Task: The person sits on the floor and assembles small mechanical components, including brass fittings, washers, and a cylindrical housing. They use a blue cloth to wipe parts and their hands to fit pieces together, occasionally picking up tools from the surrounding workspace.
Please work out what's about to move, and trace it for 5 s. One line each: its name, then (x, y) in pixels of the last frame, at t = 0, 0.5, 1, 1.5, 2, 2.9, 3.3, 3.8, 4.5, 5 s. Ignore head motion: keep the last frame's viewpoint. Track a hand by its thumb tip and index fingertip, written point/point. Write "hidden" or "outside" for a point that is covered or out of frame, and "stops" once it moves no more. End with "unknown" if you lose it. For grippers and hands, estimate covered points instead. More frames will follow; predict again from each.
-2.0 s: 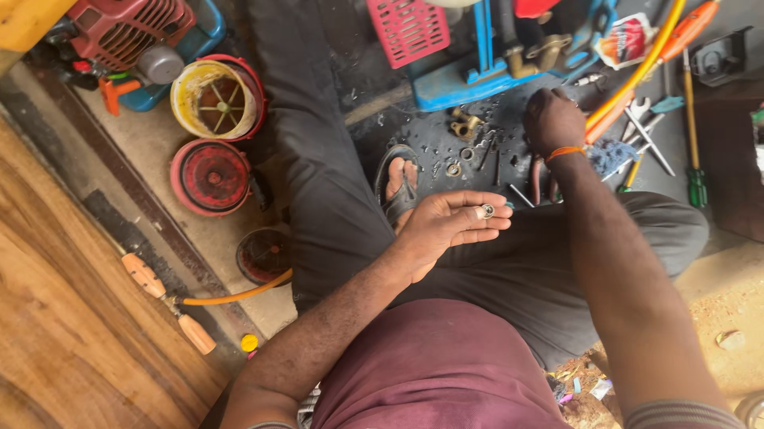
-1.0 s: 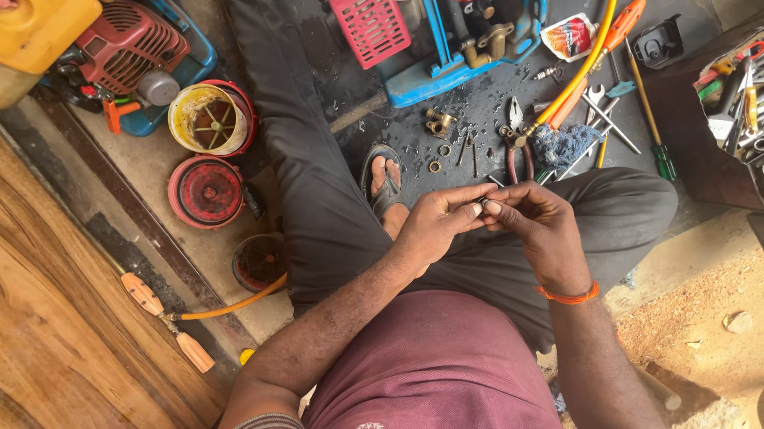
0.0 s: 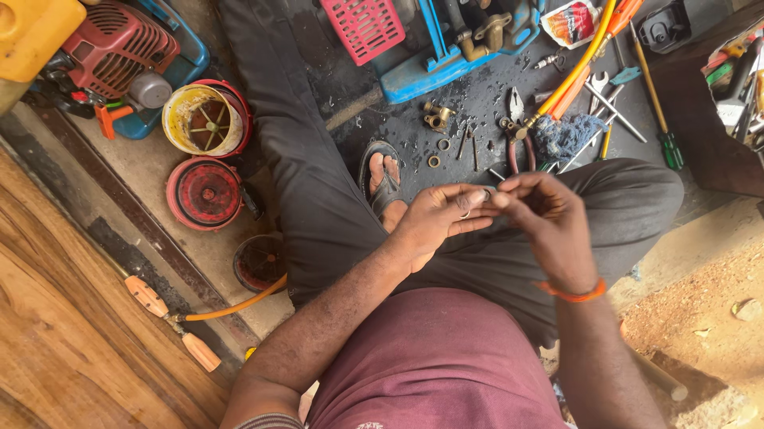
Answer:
small metal valve parts: (477, 200) (471, 199) (480, 177) (481, 198) (482, 200) (480, 187) (478, 183) (489, 212) (477, 217) hidden
left hand: (476, 192)/(493, 197) (472, 173)/(497, 178) (467, 175)/(490, 181) (467, 189)/(485, 197) (477, 197)/(492, 207) (466, 183)/(489, 194) (464, 179)/(489, 187) (476, 209)/(491, 218) (466, 211)/(477, 221) (481, 210)/(489, 215)
right hand: (501, 204)/(506, 189) (502, 240)/(504, 214) (455, 226)/(453, 201) (489, 210)/(491, 199) (496, 219)/(486, 197) (486, 222)/(496, 208) (468, 234)/(461, 218) (496, 212)/(495, 202) (483, 229)/(482, 204) (627, 227)/(711, 197)

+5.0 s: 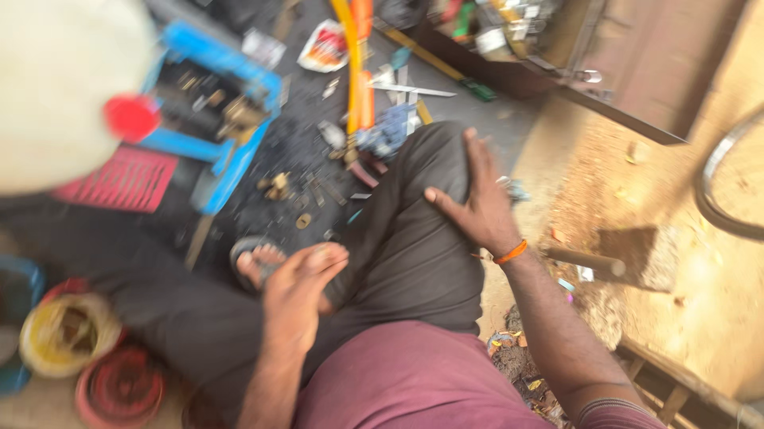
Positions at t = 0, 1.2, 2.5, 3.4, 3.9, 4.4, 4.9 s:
small metal valve parts: hidden hidden (308, 289) (323, 304) (331, 314) (316, 283) (294, 257)
left hand: (316, 256)/(332, 251) (303, 235)/(326, 232) (307, 306)/(311, 287) (321, 322)/(307, 302) (337, 323)/(321, 309) (305, 292)/(330, 275) (295, 264)/(300, 248)
right hand: (424, 195)/(457, 135) (473, 121)/(468, 106) (322, 296)/(305, 280) (345, 303)/(343, 285) (347, 310)/(333, 293) (330, 300)/(310, 259) (298, 279)/(284, 249)

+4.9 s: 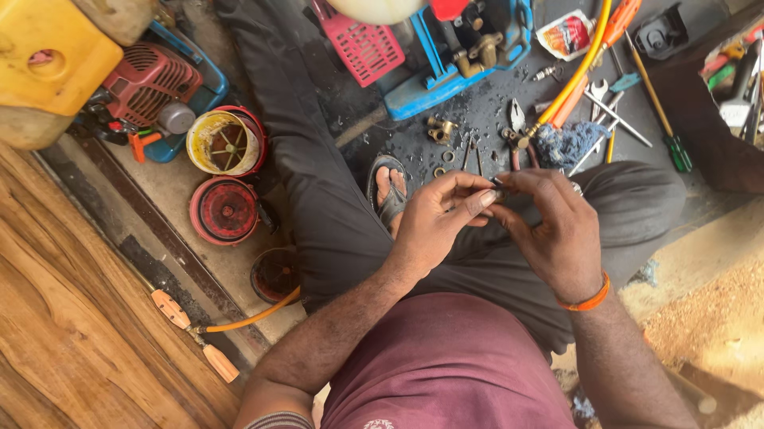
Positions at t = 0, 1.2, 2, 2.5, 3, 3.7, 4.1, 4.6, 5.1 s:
left hand: (486, 197)/(493, 188) (393, 177)/(399, 176) (439, 174)/(441, 172) (428, 174)/(430, 167) (431, 177)/(431, 173) (412, 174)/(414, 177) (426, 182)/(424, 188) (435, 158)/(427, 159) (413, 157)/(407, 156)
right hand: (490, 211)/(508, 178) (447, 154)/(460, 131) outside (735, 185)/(756, 189) outside outside outside/(763, 155) (573, 182)/(574, 172) (467, 183)/(468, 176)

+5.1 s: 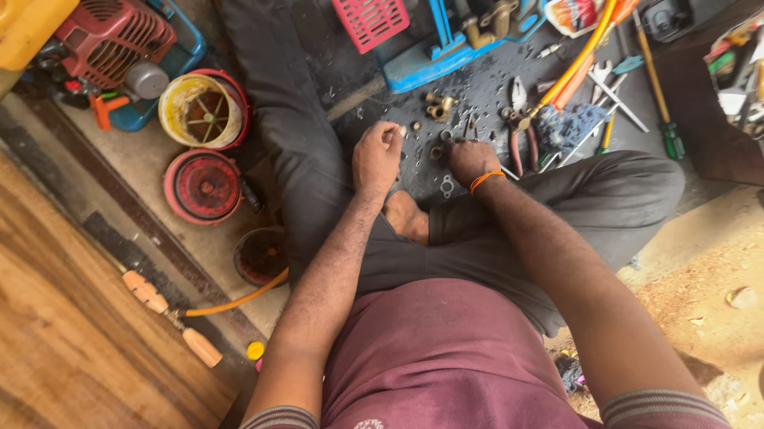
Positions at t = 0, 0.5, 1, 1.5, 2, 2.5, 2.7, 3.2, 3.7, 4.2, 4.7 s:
small metal valve parts: hidden hidden (492, 133) (525, 158) (516, 168) (524, 165) (534, 161) (540, 153) (548, 151) (506, 161) hidden
left hand: (403, 130)/(396, 128) (415, 135)/(409, 131) (475, 139)/(478, 126) (512, 163)/(511, 150) (510, 173)/(502, 166) (525, 172)/(514, 162) (534, 165)/(524, 156) (532, 153)/(533, 147) (543, 143)/(544, 136) (496, 158)/(492, 159) (630, 19)/outside
right hand: (455, 157)/(456, 150) (507, 107)/(507, 104) (509, 137)/(495, 120) (523, 176)/(533, 141) (518, 185)/(525, 154) (535, 180)/(536, 151) (538, 176)/(542, 148) (540, 160)/(541, 139) (546, 152)/(548, 131) (515, 174)/(516, 151) (520, 159)/(508, 150)

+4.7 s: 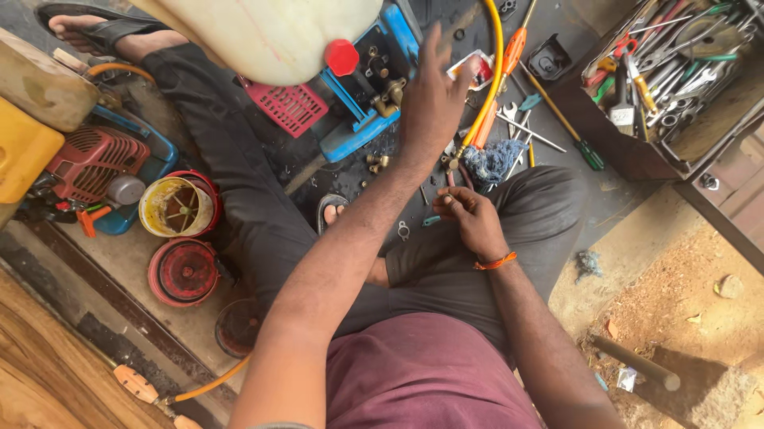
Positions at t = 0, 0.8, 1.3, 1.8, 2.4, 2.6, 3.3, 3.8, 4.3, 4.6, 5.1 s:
small metal valve parts: hidden hidden hidden (380, 232) (384, 237) (381, 238) (383, 238) (379, 234) (375, 231) (368, 215) (358, 242)
left hand: (477, 82)/(448, 50) (382, 207)/(390, 200) (362, 197)/(404, 194) (359, 188)/(409, 187) (359, 189)/(416, 194) (376, 199)/(417, 200) (388, 204)/(407, 195) (392, 205)/(411, 198) (356, 200)/(390, 194) (338, 194)/(381, 186) (357, 222)/(373, 215)
right hand: (448, 198)/(439, 193) (353, 323)/(333, 306) (390, 251)/(367, 232) (398, 231)/(386, 215) (401, 227)/(400, 214) (413, 222)/(409, 205) (383, 248)/(378, 230) (385, 252)/(376, 234) (522, 140)/(538, 110) (517, 139)/(527, 107) (475, 21)/(476, 5)

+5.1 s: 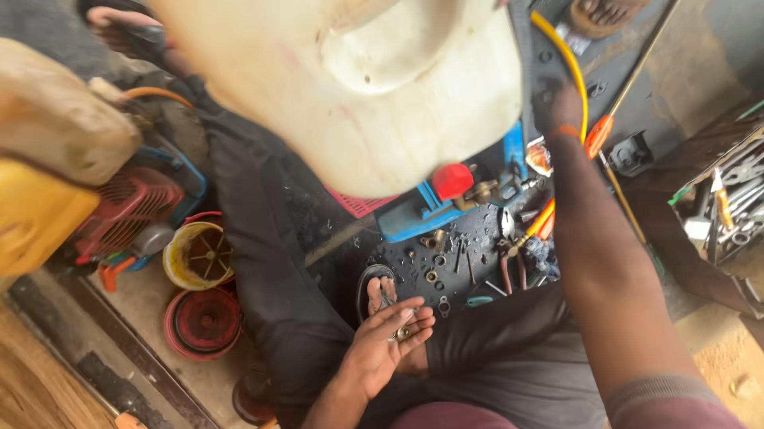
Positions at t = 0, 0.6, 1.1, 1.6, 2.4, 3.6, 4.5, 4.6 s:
small metal valve parts: (401, 334) (408, 327) (432, 343) (430, 358) (435, 357) (496, 382) (495, 375) (499, 380)
small black rubber ring: hidden (564, 102) outside outside hidden hidden hidden hidden
left hand: (404, 313)/(418, 302) (408, 309)/(423, 301) (437, 325)/(454, 318) (438, 337)/(455, 330) (442, 340)/(459, 331) (480, 370)/(490, 358) (486, 373)/(488, 351) (490, 377)/(494, 356)
right hand: (538, 91)/(541, 74) (575, 101)/(573, 91) outside outside (636, 278)/(628, 267) (505, 400)/(505, 376) stops

